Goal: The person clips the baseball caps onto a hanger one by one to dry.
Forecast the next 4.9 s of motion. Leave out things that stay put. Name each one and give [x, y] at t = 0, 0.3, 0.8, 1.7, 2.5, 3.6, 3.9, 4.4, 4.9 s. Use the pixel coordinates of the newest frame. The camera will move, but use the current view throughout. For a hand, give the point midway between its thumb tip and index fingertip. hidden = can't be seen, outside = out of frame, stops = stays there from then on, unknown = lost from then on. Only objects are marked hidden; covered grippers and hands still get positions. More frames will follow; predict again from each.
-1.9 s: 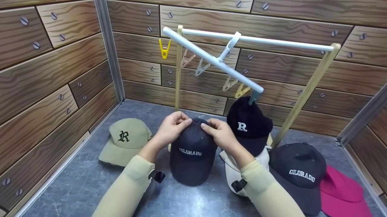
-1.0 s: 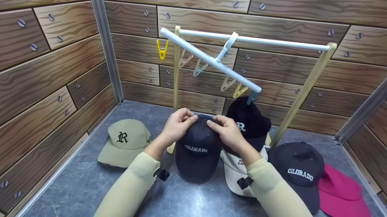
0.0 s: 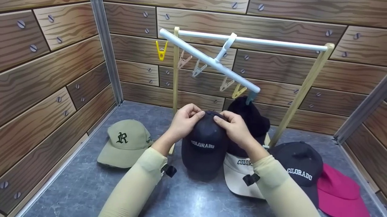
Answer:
navy COLORADO baseball cap: [204, 144] [207, 142] [211, 141] [218, 138] [224, 134] [227, 130] stops
left hand: [208, 117] [211, 116] [216, 114] [223, 111] [229, 107] [233, 104] stops
right hand: [220, 122] [223, 121] [227, 120] [235, 117] [241, 114] [244, 110] [244, 109] [244, 105] [245, 98]

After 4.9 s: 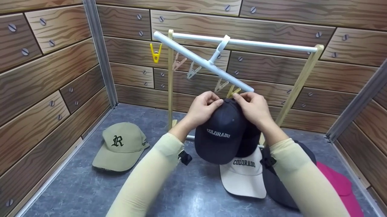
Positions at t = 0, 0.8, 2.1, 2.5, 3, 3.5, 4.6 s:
light blue hanger with clips: [206, 64] [205, 64] [207, 65] [207, 66] [211, 67] [214, 67] [218, 68]

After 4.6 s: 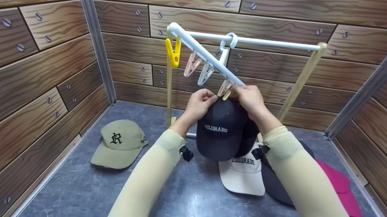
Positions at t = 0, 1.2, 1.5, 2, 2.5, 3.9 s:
navy COLORADO baseball cap: [221, 129] [220, 129] [219, 127] [220, 125] [221, 121] [226, 117]
light blue hanger with clips: [217, 65] [212, 63] [211, 63] [209, 59] stops
left hand: [222, 102] [221, 102] [220, 103] [216, 104] [214, 108] [216, 127]
right hand: [236, 95] [233, 99] [232, 100] [232, 104] [233, 109] [245, 127]

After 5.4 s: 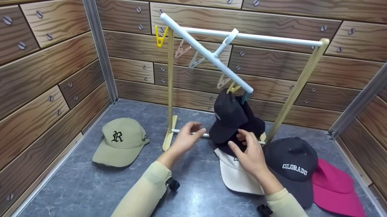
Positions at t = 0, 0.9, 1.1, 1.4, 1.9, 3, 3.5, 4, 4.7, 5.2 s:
left hand: [209, 129] [185, 125] [180, 124] [173, 121] [162, 117] [145, 115] [137, 117] [131, 119] [128, 123] [128, 121]
right hand: [238, 138] [221, 139] [216, 139] [207, 139] [195, 136] [166, 140] [160, 139] [156, 137] [150, 135] [148, 134]

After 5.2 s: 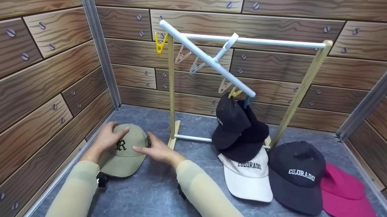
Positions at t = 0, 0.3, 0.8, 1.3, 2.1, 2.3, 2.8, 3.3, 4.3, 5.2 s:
olive green baseball cap with R: [126, 150] [127, 154] [128, 159] [133, 161] [144, 164] [147, 164] [156, 164] [166, 164] [187, 166] [199, 163]
left hand: [131, 128] [134, 128] [140, 131] [146, 132] [155, 135] [158, 135] [165, 135] [174, 134] [192, 136] [201, 135]
right hand: [150, 141] [151, 140] [150, 142] [153, 148] [163, 147] [167, 147] [175, 146] [185, 145] [205, 144] [214, 142]

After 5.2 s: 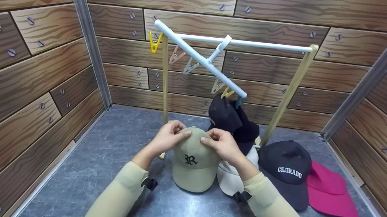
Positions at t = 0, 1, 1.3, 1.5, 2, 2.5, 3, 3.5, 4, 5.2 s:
olive green baseball cap with R: [195, 159] [201, 148] [202, 144] [203, 141] [205, 136] [205, 131] [206, 127] [205, 125] [206, 121] [204, 121]
left hand: [194, 134] [201, 124] [203, 120] [204, 117] [206, 111] [207, 106] [208, 103] [208, 101] [208, 97] [208, 96]
right hand: [207, 141] [215, 132] [217, 128] [217, 125] [219, 119] [220, 114] [221, 110] [221, 109] [221, 105] [221, 94]

